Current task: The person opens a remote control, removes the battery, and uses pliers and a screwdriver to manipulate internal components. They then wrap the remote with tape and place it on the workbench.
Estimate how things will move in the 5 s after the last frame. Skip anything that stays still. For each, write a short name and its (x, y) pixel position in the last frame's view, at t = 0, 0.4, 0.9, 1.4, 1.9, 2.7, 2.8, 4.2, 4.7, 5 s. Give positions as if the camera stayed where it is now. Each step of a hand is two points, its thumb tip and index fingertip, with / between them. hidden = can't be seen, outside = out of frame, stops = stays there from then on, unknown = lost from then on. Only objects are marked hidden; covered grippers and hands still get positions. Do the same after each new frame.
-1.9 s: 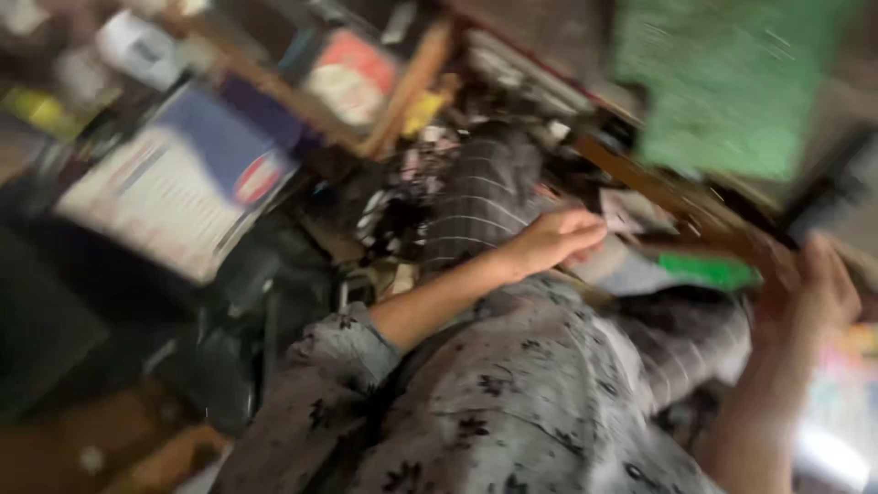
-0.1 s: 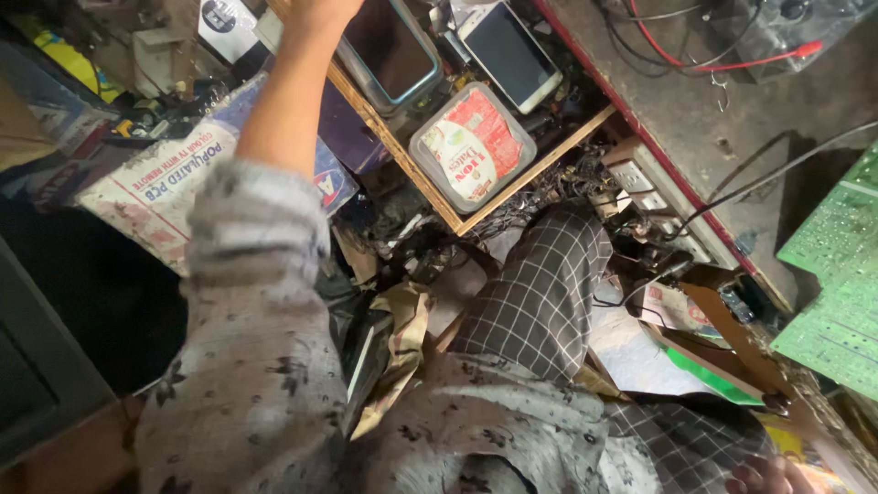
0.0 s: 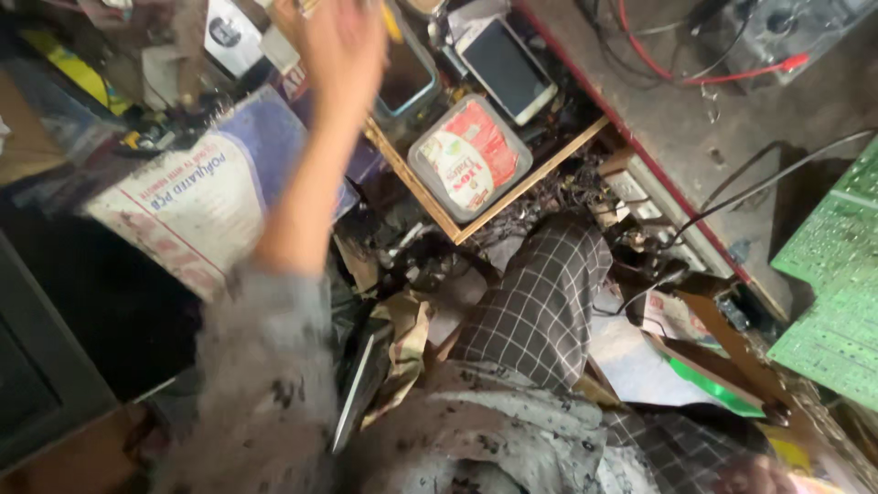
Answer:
small yellow and blue foil tube: (391, 22) (686, 348) (783, 475) (779, 487) (772, 481) outside outside (812, 491) (796, 463) (794, 484)
left hand: (372, 9)/(357, 8) (675, 350)/(678, 327) (768, 478)/(775, 461) (776, 480)/(784, 477) (764, 489)/(768, 478) outside/(827, 493) outside/(801, 487) (806, 485)/(803, 484) (780, 461)/(783, 456) (764, 477)/(775, 474)
right hand: (759, 430)/(750, 430) (717, 398)/(714, 377) outside outside (768, 490)/(762, 482) outside outside outside outside outside

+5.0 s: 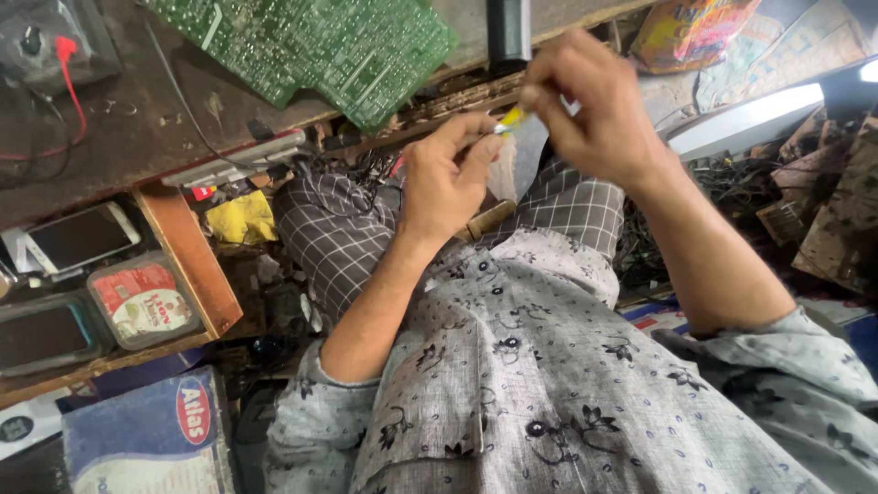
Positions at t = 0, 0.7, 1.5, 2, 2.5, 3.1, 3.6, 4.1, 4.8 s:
small yellow and blue foil tube: (508, 122) (482, 76) (508, 60) (506, 55) (513, 57) (516, 60) (514, 58) (504, 54) (535, 50)
small twisted metal wire: (506, 77) outside stops
left hand: (493, 147)/(496, 134) (476, 90)/(476, 82) (507, 80)/(501, 84) (498, 76)/(499, 76) (501, 52)/(500, 47) (509, 55)/(515, 52) (512, 58)/(514, 59) (497, 49)/(507, 60) (518, 66)/(532, 39)

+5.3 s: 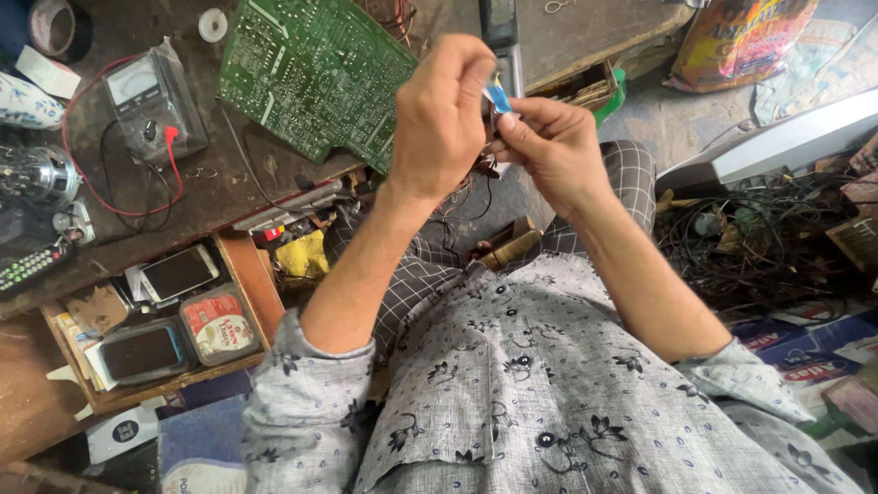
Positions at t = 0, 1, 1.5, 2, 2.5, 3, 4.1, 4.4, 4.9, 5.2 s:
small yellow and blue foil tube: (498, 97) (471, 77) (484, 73) (487, 68) (490, 64) (498, 67) (481, 104) (488, 104) (483, 103) (485, 117)
left hand: (484, 67)/(483, 66) (473, 80)/(474, 101) (497, 99)/(497, 94) (503, 111)/(507, 102) (495, 111)/(500, 97) (495, 118)/(494, 102) (468, 84)/(474, 112) (465, 91)/(489, 110) (461, 91)/(484, 94) (481, 104)/(484, 121)
right hand: (508, 120)/(497, 106) (493, 124)/(502, 125) (508, 108)/(511, 91) (516, 99)/(522, 95) (514, 99)/(514, 86) (509, 100)/(510, 77) (509, 109)/(510, 101) (513, 95)/(507, 96) (510, 110)/(500, 110) (510, 126)/(500, 125)

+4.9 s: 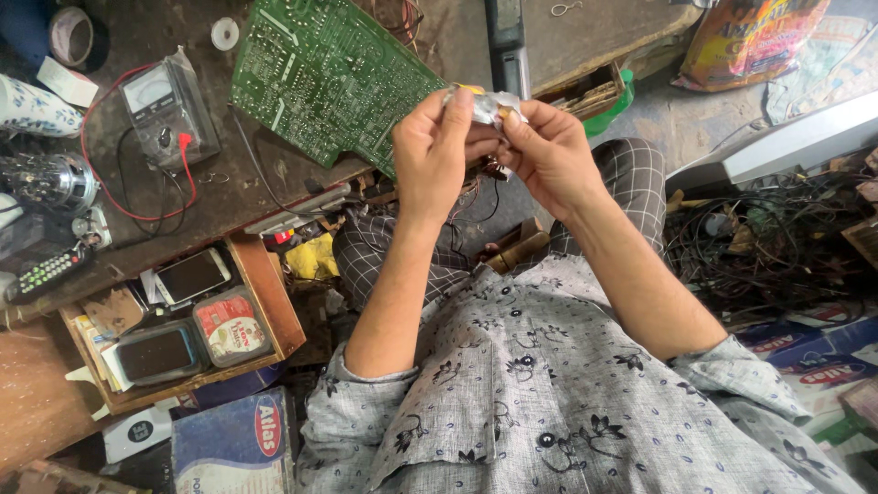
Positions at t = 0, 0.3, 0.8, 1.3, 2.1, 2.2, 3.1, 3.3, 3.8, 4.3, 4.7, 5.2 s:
small yellow and blue foil tube: (487, 106) (489, 119) (505, 127) (505, 139) (466, 100) (471, 102) (376, 171) (365, 216) (377, 267) (404, 237) (379, 256) (410, 215)
pliers with red and yellow handles: hidden hidden hidden hidden hidden hidden hidden hidden hidden (551, 127) (529, 107) (613, 115)
wooden drawer full of wires and tools: (569, 96) (569, 96) (569, 96) (569, 96) (569, 96) (569, 96) (569, 96) (460, 153) (464, 187) stops
left hand: (465, 94)/(487, 97) (485, 107)/(488, 123) (490, 105)/(495, 131) (488, 119)/(495, 136) (469, 125)/(464, 114) (470, 129)/(464, 120) (390, 188)/(392, 178) (376, 230)/(382, 224) (387, 275)/(394, 266) (421, 250)/(425, 242) (390, 271)/(397, 259) (420, 238)/(419, 230)
right hand: (513, 112)/(504, 112) (514, 128)/(504, 127) (526, 139)/(508, 134) (525, 147)/(503, 148) (488, 135)/(496, 104) (487, 133)/(497, 108) (523, 171)/(524, 129) (522, 160)/(517, 106) (523, 197)/(537, 165) (574, 171)/(560, 159) (556, 162)/(540, 138) (663, 120)/(653, 103)

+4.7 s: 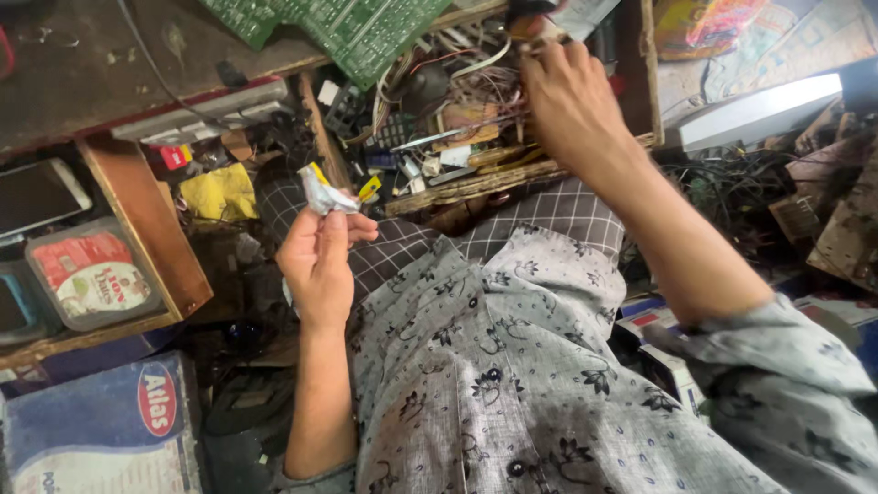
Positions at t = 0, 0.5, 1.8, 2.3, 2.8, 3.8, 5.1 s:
small yellow and blue foil tube: (325, 192) (375, 140) (463, 84) (471, 91) (473, 95) (475, 103) (476, 92)
pliers with red and yellow handles: (532, 22) (680, 29) (535, 126) (532, 131) (520, 137) (524, 149) (529, 124)
left hand: (340, 213)/(348, 198) (386, 173)/(383, 162) (462, 117)/(454, 99) (464, 122)/(462, 101) (461, 123)/(460, 101) (470, 134)/(463, 115) (474, 125)/(462, 112)
right hand: (548, 100)/(534, 67) (736, 47)/(726, 23) (537, 158)/(507, 75) (532, 164)/(502, 77) (514, 163)/(494, 91) (521, 170)/(517, 118) (552, 136)/(518, 89)

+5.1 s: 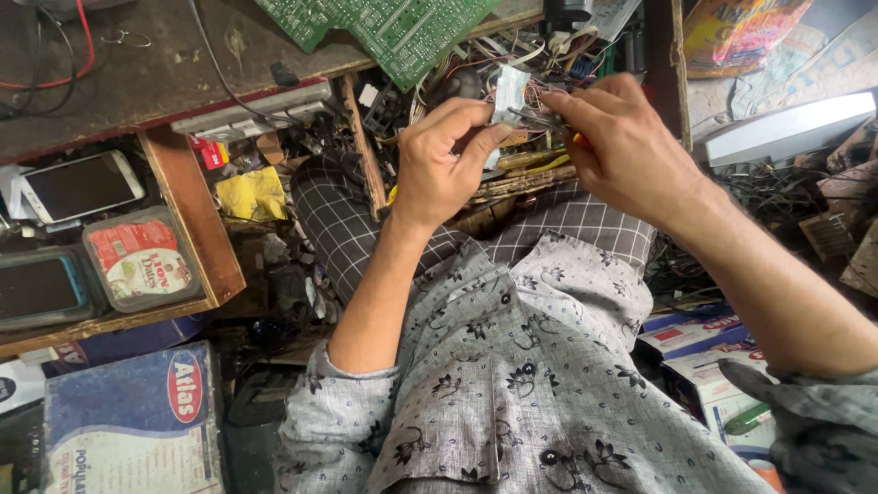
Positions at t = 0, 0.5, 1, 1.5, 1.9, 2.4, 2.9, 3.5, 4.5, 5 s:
small yellow and blue foil tube: (509, 97) (508, 96) (504, 97) (512, 128) (513, 118) (510, 118) (549, 62) (527, 62) (516, 110) (518, 108)
pliers with red and yellow handles: (560, 128) (565, 128) (557, 121) (562, 145) (570, 153) (575, 139) (592, 112) (534, 122) (582, 83) (582, 83)
left hand: (507, 127)/(496, 115) (504, 128)/(506, 121) (503, 127)/(501, 120) (509, 160)/(515, 144) (509, 153)/(513, 138) (507, 150)/(508, 136) (498, 136)/(488, 90) (512, 115)/(514, 149) (490, 86)/(509, 63) (481, 122)/(477, 116)
right hand: (581, 141)/(549, 95) (569, 140)/(540, 87) (582, 131)/(559, 79) (593, 167)/(566, 102) (565, 167)/(561, 100) (585, 152)/(581, 100) (577, 131)/(577, 109) (535, 127)/(537, 153) (604, 149)/(612, 123) (567, 132)/(549, 111)

